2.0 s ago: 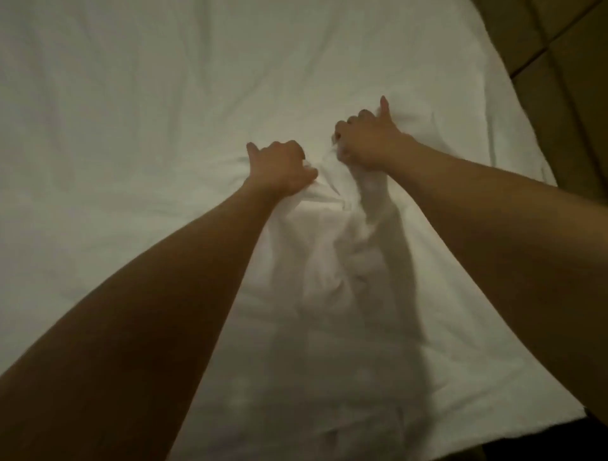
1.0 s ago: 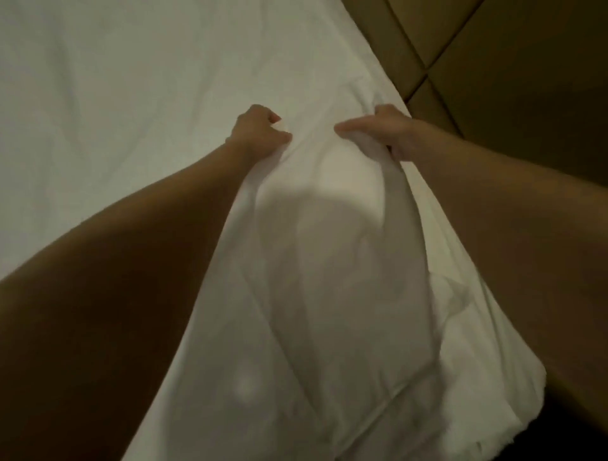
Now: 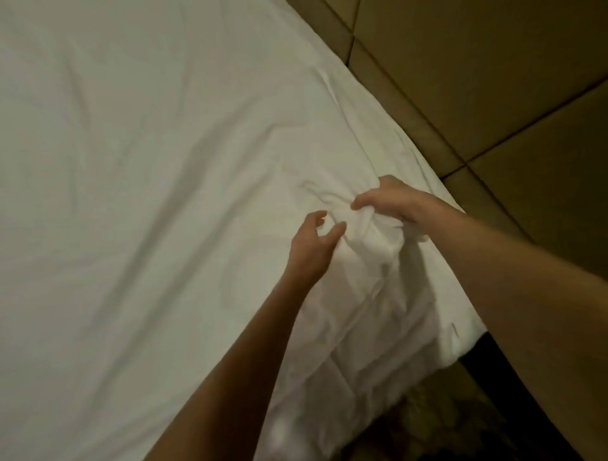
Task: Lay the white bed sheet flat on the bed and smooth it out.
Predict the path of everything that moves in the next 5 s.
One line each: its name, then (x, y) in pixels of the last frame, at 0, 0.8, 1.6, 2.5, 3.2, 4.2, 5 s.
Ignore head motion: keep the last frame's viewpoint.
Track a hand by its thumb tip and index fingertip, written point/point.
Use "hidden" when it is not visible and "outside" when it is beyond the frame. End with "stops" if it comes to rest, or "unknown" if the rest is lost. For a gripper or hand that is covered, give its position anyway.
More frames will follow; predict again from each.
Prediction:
white bed sheet: (190, 276) (152, 336) (169, 339) (229, 309) (213, 307) (198, 313) (220, 256)
left hand: (342, 220)/(327, 210) (275, 308)/(281, 294) (295, 267)/(284, 267) (351, 365)/(335, 334) (331, 397)/(333, 392) (350, 395)/(349, 385) (230, 126)/(217, 115)
right hand: (346, 204)/(366, 190) (336, 294)/(331, 276) (405, 247)/(410, 275) (421, 277)/(435, 277) (485, 255)/(483, 252) (450, 305)/(467, 302) (324, 122)/(338, 121)

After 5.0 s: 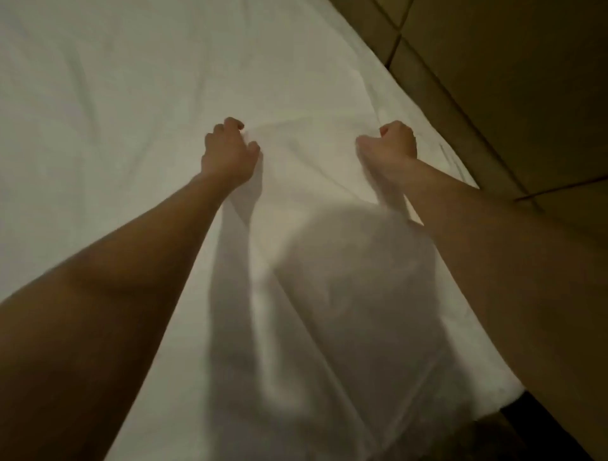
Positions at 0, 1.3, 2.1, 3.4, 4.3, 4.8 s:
white bed sheet: (237, 285) (215, 269) (199, 344) (223, 392) (231, 367) (173, 356)
left hand: (252, 140)/(237, 126) (346, 208)/(332, 170) (396, 276)/(350, 258) (356, 354)/(339, 312) (377, 415)/(370, 402) (323, 421)/(323, 376)
right hand: (359, 138)/(375, 134) (384, 164)/(399, 157) (360, 318)/(357, 288) (395, 334)/(388, 290) (466, 349)/(465, 348) (415, 333)/(425, 322)

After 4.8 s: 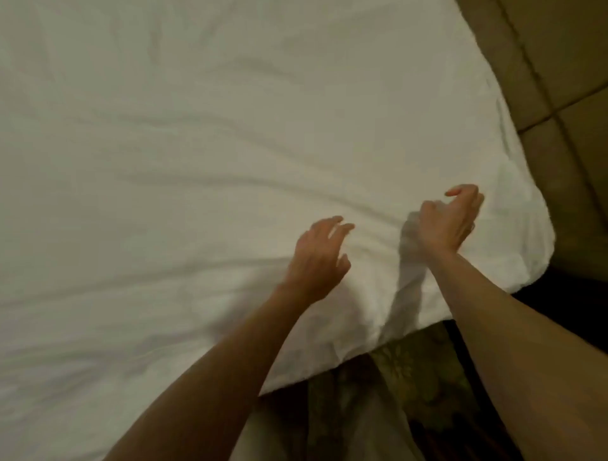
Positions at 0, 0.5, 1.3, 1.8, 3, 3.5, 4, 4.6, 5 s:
white bed sheet: (219, 190) (132, 231) (84, 260) (8, 296) outside outside outside outside outside
left hand: (343, 260)/(347, 233) (142, 391)/(147, 344) (100, 380)/(106, 351) (36, 420)/(36, 424) outside outside outside outside outside
right hand: (434, 207)/(447, 193) (202, 325)/(198, 305) (198, 350)/(205, 340) (89, 419)/(106, 395) outside outside outside outside outside

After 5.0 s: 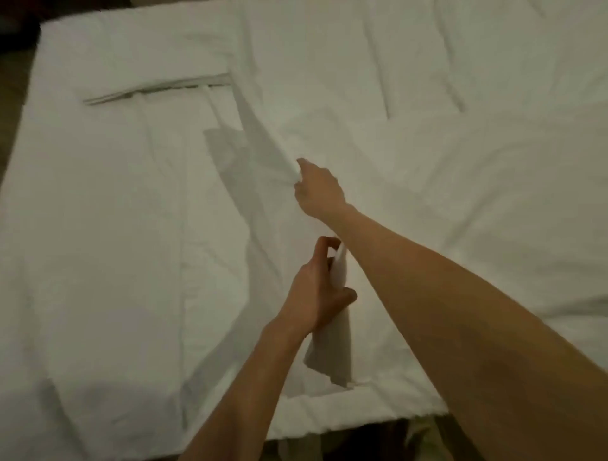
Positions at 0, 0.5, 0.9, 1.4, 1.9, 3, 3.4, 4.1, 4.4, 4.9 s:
white bed sheet: (427, 219) (579, 190) (509, 213) (503, 217) (512, 197) (428, 214) (539, 199) (485, 233) (467, 213) (477, 201)
left hand: (355, 289)/(342, 245) (584, 296)/(560, 245) (401, 278)/(365, 277) (392, 272)/(377, 278) (400, 239)/(374, 226) (285, 197)/(279, 169) (505, 223)/(494, 204) (369, 175)/(356, 160) (371, 127)/(359, 104) (363, 126)/(350, 127)
right hand: (303, 180)/(295, 168) (514, 174)/(506, 163) (508, 236)/(507, 245) (507, 251)/(509, 258) (493, 221)/(494, 224) (284, 219)/(268, 208) (472, 187)/(473, 189) (453, 151)/(458, 162) (446, 129)/(446, 124) (470, 113)/(468, 111)

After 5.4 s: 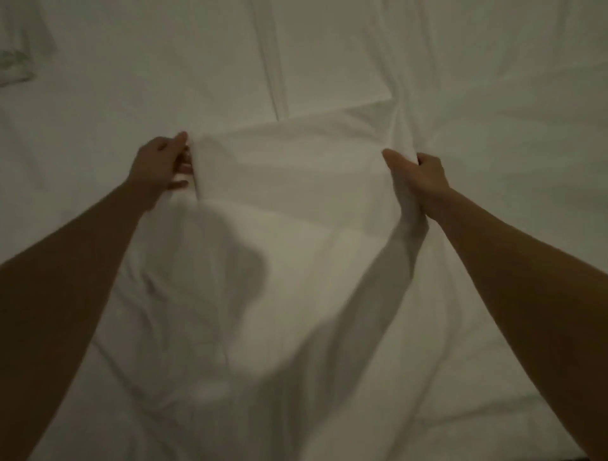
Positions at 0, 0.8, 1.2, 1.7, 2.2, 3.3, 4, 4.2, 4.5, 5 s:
white bed sheet: (380, 276) (415, 306) (429, 322) (423, 315) (380, 306) (244, 360) (314, 334) (331, 331) (343, 329) (281, 338)
left hand: (191, 139)/(191, 155) (261, 399)/(259, 401) (276, 450)/(271, 446) (258, 387)/(253, 373) (234, 331)/(247, 331) outside outside/(299, 447) (290, 460)/(286, 449) outside outside
right hand: (384, 151)/(388, 161) (423, 405)/(414, 367) (422, 426)/(417, 387) (441, 439)/(452, 433) (206, 307)/(237, 287) (137, 431)/(132, 451) (415, 440)/(407, 445) (423, 420)/(427, 411) (415, 456)/outside (257, 413)/(261, 408)

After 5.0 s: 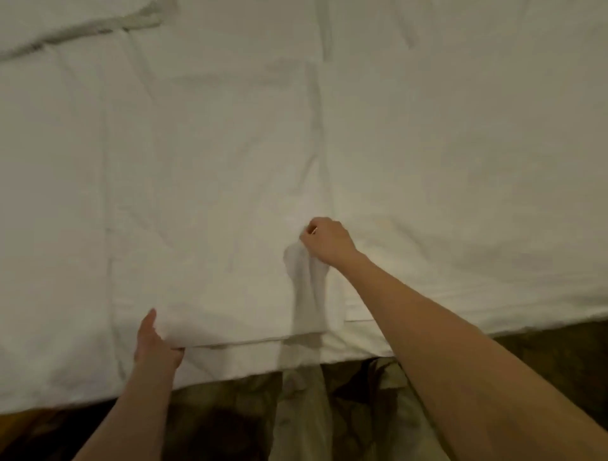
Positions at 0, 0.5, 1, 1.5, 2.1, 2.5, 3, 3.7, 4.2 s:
white bed sheet: (323, 190) (306, 186) (393, 136) (492, 143) (486, 159) (486, 165) (485, 162) (463, 160) (461, 158)
left hand: (158, 312)/(171, 309) (183, 218)/(172, 207) (324, 162)/(309, 144) (537, 182)/(508, 165) (368, 232)/(357, 238) (367, 242)/(366, 245) (371, 247)/(366, 245) (346, 68)/(334, 69) (343, 122)/(341, 125)
right hand: (304, 235)/(305, 240) (228, 215)/(245, 217) (270, 81)/(271, 69) (484, 77)/(481, 74) (494, 202)/(496, 209) (503, 222)/(501, 236) (501, 228)/(517, 231) (474, 44)/(481, 41) (464, 82)/(471, 94)

